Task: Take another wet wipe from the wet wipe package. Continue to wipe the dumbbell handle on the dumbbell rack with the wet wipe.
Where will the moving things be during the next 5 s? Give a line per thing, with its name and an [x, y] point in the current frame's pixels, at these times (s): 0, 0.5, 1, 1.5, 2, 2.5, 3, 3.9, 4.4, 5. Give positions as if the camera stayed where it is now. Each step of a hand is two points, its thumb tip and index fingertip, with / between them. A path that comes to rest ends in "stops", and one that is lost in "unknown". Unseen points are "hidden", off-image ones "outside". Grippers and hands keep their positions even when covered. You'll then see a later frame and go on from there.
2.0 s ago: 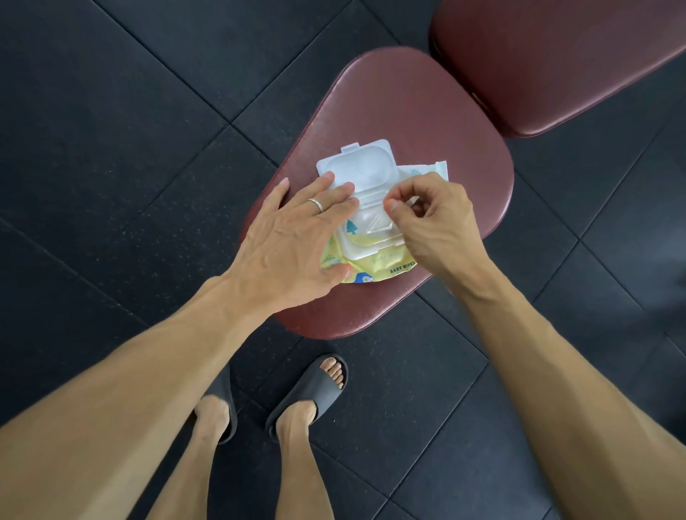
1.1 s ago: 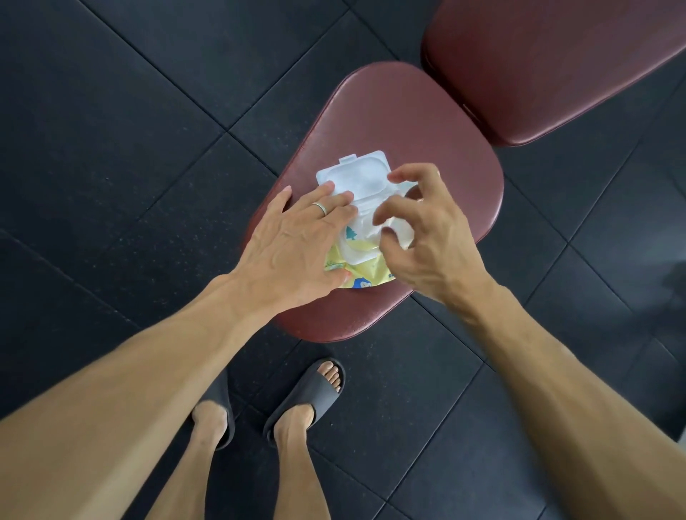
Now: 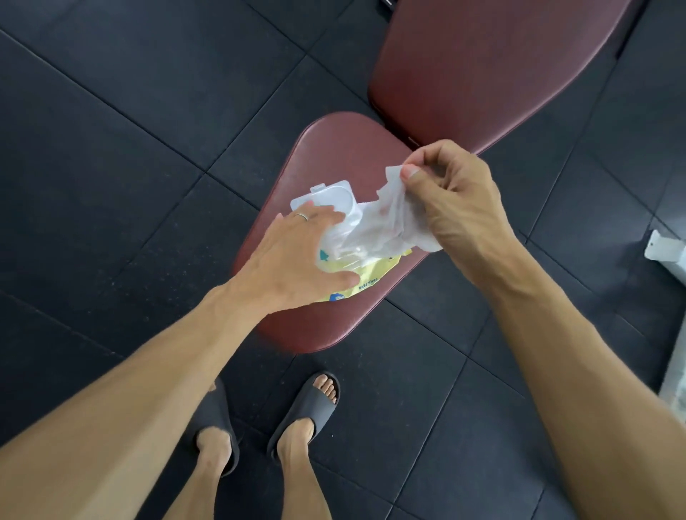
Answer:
white wet wipe: [392, 218] [390, 227] [321, 238] [65, 405] hidden hidden hidden hidden hidden hidden
left hand: [359, 276]/[351, 219] [363, 213]/[358, 233] [283, 206]/[293, 216] [37, 467]/outside unknown
right hand: [405, 166]/[400, 174] [441, 157]/[429, 158] [353, 225]/[368, 236] [124, 398]/[84, 351] unknown

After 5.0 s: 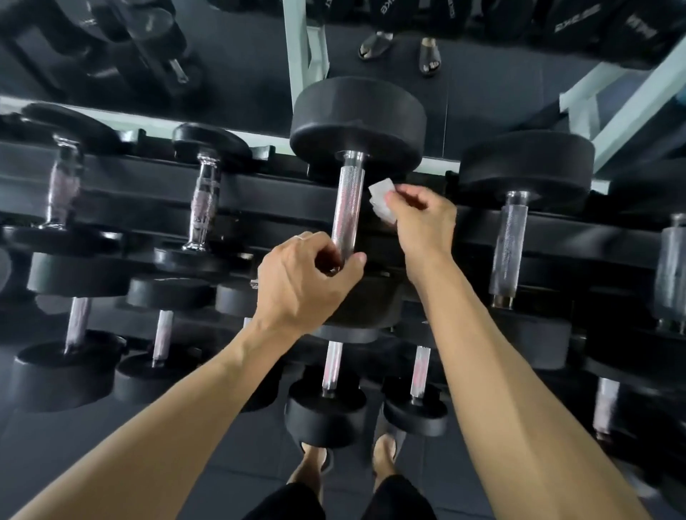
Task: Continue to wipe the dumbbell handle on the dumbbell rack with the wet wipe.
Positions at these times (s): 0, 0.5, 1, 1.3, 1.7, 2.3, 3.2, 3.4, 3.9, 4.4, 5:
white wet wipe: [383, 199] [362, 208] [365, 188] [358, 233] [357, 231] [362, 211] [350, 210] [354, 210] [344, 245] [349, 179] [335, 245]
left hand: [361, 251]/[334, 272] [365, 268]/[329, 273] [360, 266]/[325, 271] stops
right hand: [387, 192]/[391, 185] [356, 201]/[358, 199] [366, 190]/[360, 174] [360, 240]/[353, 228] [355, 234]/[351, 224] [359, 222]/[348, 203] [358, 224]/[340, 209] [360, 211]/[346, 200] [355, 248]/[343, 234] [357, 201]/[343, 175] [357, 249]/[335, 238]

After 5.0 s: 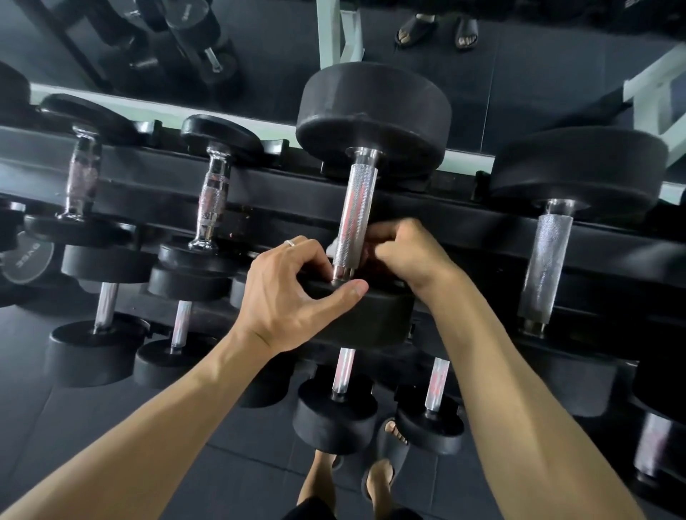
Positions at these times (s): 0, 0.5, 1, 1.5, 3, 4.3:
white wet wipe: [345, 250] [382, 247] [364, 247] [342, 178] [363, 178] [341, 238]
left hand: [360, 278]/[326, 280] [364, 280]/[327, 283] [355, 237]/[358, 220] [353, 172]/[332, 184] [354, 196]/[374, 172] [343, 244]/[342, 233]
right hand: [369, 255]/[345, 242] [394, 251]/[378, 234] [375, 254]/[365, 232] [380, 265]/[393, 239] [352, 271]/[383, 264] [355, 272]/[378, 268]

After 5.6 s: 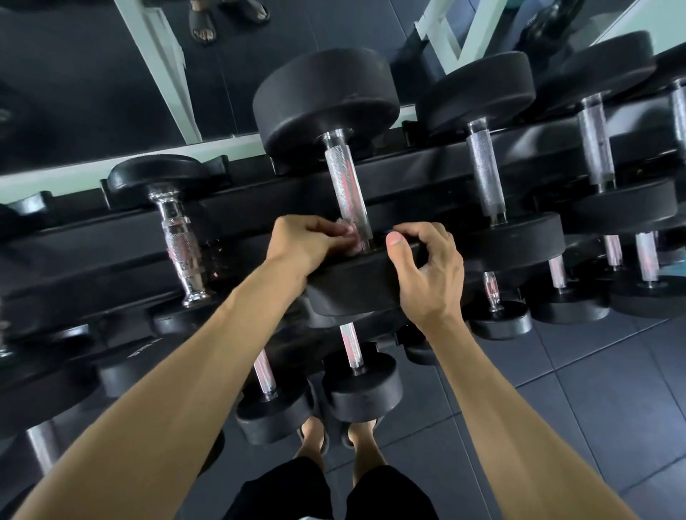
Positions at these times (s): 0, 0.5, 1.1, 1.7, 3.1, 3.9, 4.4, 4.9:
white wet wipe: [348, 235] [349, 233] [338, 192] [358, 204] [363, 196] [394, 215] [358, 172] [358, 177]
left hand: [358, 240]/[348, 233] [351, 242]/[346, 227] [344, 189]/[346, 185] [362, 206]/[368, 202] [362, 191]/[369, 191] [384, 222]/[387, 217] [374, 235]/[368, 257] [371, 237]/[372, 259]
right hand: [395, 234]/[389, 234] [396, 234]/[389, 235] [397, 233]/[389, 236] [398, 232]/[389, 236] [397, 233]/[389, 236] [399, 200]/[397, 199] [354, 165]/[352, 169] [354, 179]/[352, 179]

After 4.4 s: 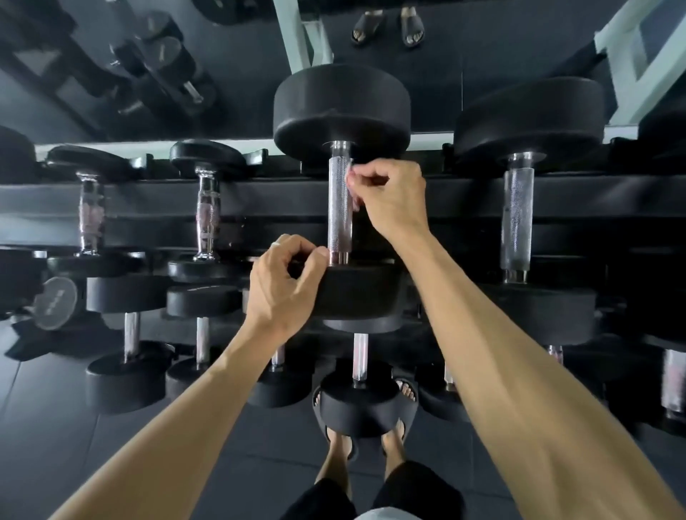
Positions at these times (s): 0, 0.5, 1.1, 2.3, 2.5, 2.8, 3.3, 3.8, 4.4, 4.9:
white wet wipe: [352, 184] [344, 189] [336, 172] [349, 180] [350, 187] [354, 245] [349, 218] [196, 234] [216, 235] [197, 198]
left hand: [321, 246]/[320, 266] [319, 247]/[320, 269] [318, 248]/[316, 270] [314, 247]/[315, 267] [314, 245]/[314, 267] [313, 246]/[314, 267] [314, 251]/[314, 272] [163, 267]/[157, 261] [184, 257]/[174, 251] [178, 254]/[176, 253]
right hand: [348, 178]/[346, 181] [340, 190]/[338, 189] [335, 161]/[341, 166] [351, 178]/[345, 170] [355, 182]/[341, 180] [349, 247]/[354, 250] [362, 215]/[345, 213] [211, 227]/[183, 230] [214, 232]/[219, 226] [199, 195]/[195, 193]

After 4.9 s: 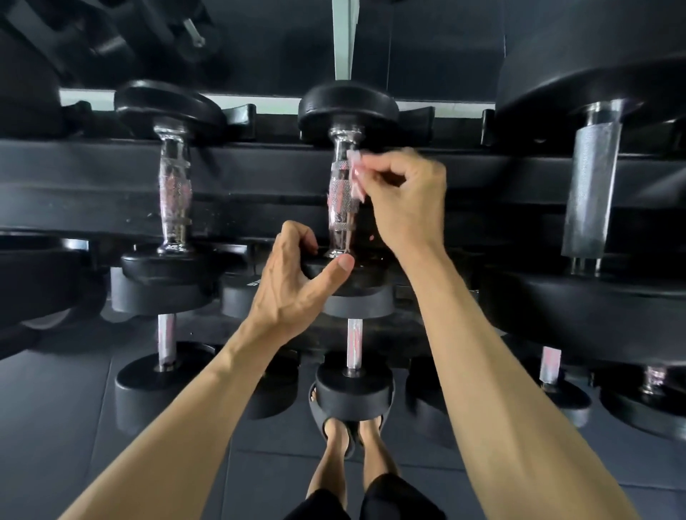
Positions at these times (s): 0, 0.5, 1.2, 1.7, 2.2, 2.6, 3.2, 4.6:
white wet wipe: [356, 175] [351, 160] [344, 214] [343, 187] [340, 216] [336, 206] [326, 194] [354, 239]
left hand: [346, 257]/[314, 251] [360, 263]/[319, 260] [336, 260]/[309, 263] [326, 258]/[305, 262] [328, 259]/[306, 262] [328, 260]/[307, 263] [331, 260]/[309, 263] [343, 268]/[317, 262]
right hand: [358, 169]/[355, 167] [364, 154]/[349, 153] [351, 211]/[346, 209] [344, 181]/[342, 172] [338, 225]/[332, 218] [346, 211]/[339, 200] [348, 203]/[341, 186] [357, 243]/[347, 236]

